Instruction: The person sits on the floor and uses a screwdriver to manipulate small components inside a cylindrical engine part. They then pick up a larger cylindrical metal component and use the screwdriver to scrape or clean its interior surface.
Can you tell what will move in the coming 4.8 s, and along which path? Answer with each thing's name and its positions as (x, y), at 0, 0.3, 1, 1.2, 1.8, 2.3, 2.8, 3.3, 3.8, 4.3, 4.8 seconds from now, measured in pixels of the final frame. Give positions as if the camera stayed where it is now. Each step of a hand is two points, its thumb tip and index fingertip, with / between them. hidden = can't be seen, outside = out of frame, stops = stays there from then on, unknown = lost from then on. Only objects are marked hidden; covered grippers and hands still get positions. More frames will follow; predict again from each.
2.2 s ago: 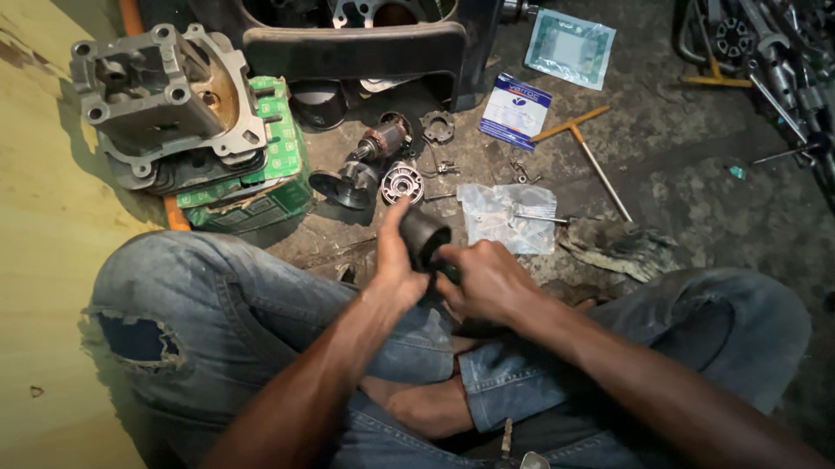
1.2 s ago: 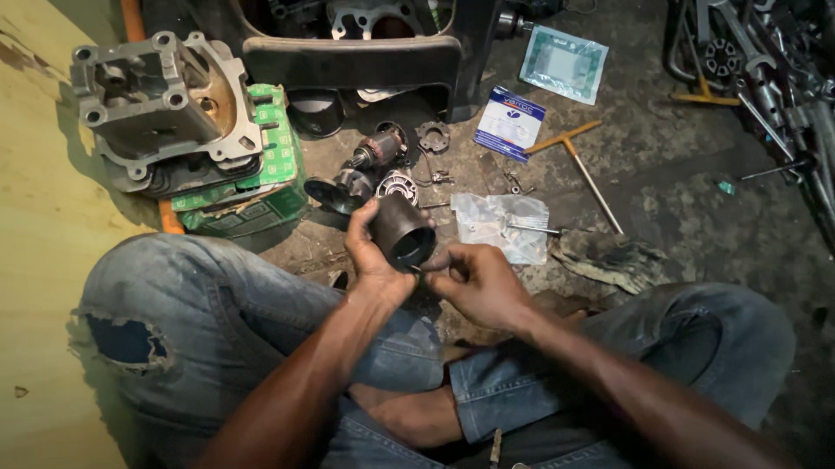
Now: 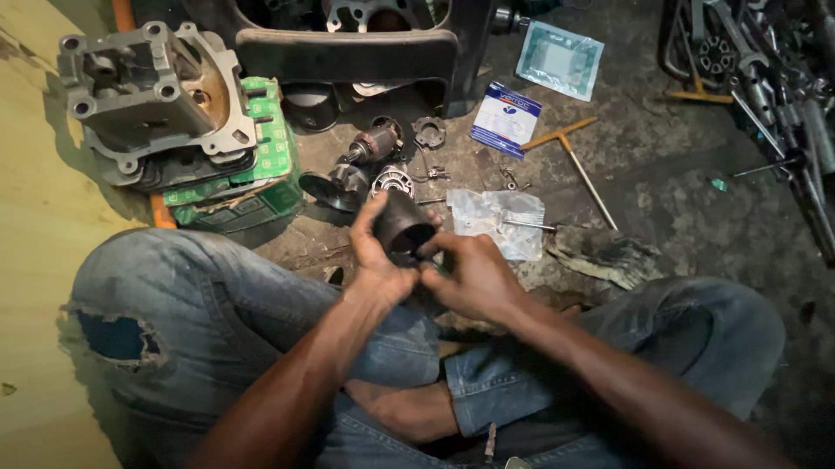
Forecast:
black cylindrical metal motor housing: (404, 229) (406, 226) (409, 234) (396, 225) (405, 230) (395, 222) (394, 224) (398, 222) (401, 224) (406, 225) (392, 215)
green-handled screwdriver: (440, 262) (435, 263) (439, 267) (441, 263) (434, 253) (432, 258) (427, 262) (433, 257) (419, 264) (430, 258) (430, 265)
left hand: (377, 194)/(412, 200) (386, 195)/(424, 205) (386, 200)/(405, 207) (369, 192)/(398, 198) (382, 196)/(419, 210) (372, 192)/(415, 205) (373, 194)/(403, 203) (371, 194)/(419, 201) (383, 194)/(403, 202) (379, 195)/(409, 201) (355, 190)/(400, 189)
right hand: (428, 276)/(425, 254) (432, 279)/(428, 254) (427, 279)/(426, 253) (435, 274)/(435, 248) (451, 276)/(431, 246) (438, 271)/(432, 245) (441, 278)/(429, 253) (440, 269)/(435, 250) (448, 291)/(426, 259) (443, 281)/(436, 257) (439, 273)/(439, 260)

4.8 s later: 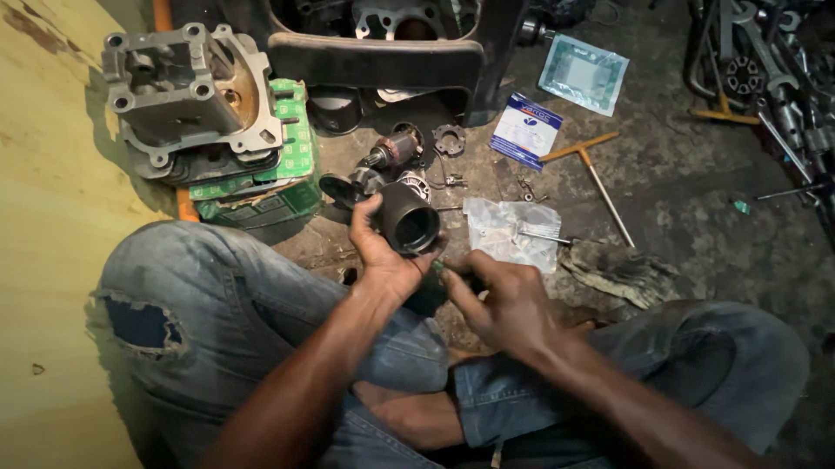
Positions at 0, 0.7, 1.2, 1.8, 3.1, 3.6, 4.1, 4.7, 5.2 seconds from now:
green-handled screwdriver: (444, 271) (437, 265) (460, 253) (449, 261) (443, 274) (449, 260) (459, 266) (444, 265) (436, 269)
left hand: (373, 193)/(416, 194) (380, 191)/(429, 203) (384, 203)/(399, 187) (369, 193)/(382, 181) (370, 190)/(391, 181) (392, 190)/(415, 196) (387, 185)/(419, 193) (397, 188)/(419, 203) (395, 191)/(417, 203)
right hand: (452, 280)/(453, 267) (443, 274)/(448, 268) (463, 265)/(456, 240) (468, 271)/(457, 258) (462, 290)/(453, 279) (461, 276)/(451, 254) (458, 274)/(447, 252) (453, 276)/(446, 265) (450, 294)/(444, 262)

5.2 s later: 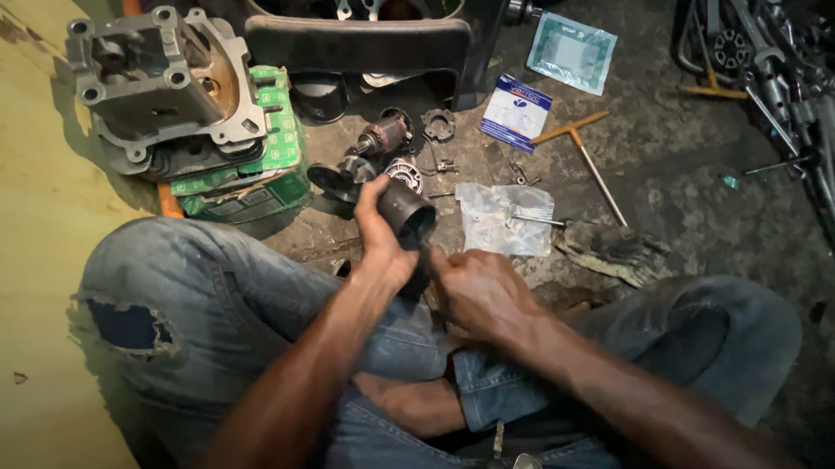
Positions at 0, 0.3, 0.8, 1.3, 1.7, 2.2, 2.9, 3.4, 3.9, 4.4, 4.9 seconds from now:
left hand: (385, 180)/(408, 191) (384, 182)/(408, 192) (385, 180)/(411, 191) (401, 180)/(419, 196) (400, 181)/(423, 196) (399, 178)/(422, 191) (389, 181)/(412, 192) (384, 179)/(399, 186) (389, 181)/(417, 190) (407, 176)/(420, 191) (383, 167)/(411, 169)
right hand: (445, 282)/(438, 250) (444, 278)/(439, 249) (441, 275)/(440, 256) (443, 273)/(444, 260) (448, 275)/(441, 257) (446, 266)/(436, 243) (452, 274)/(443, 249) (446, 276)/(438, 250) (445, 266)/(437, 240) stops

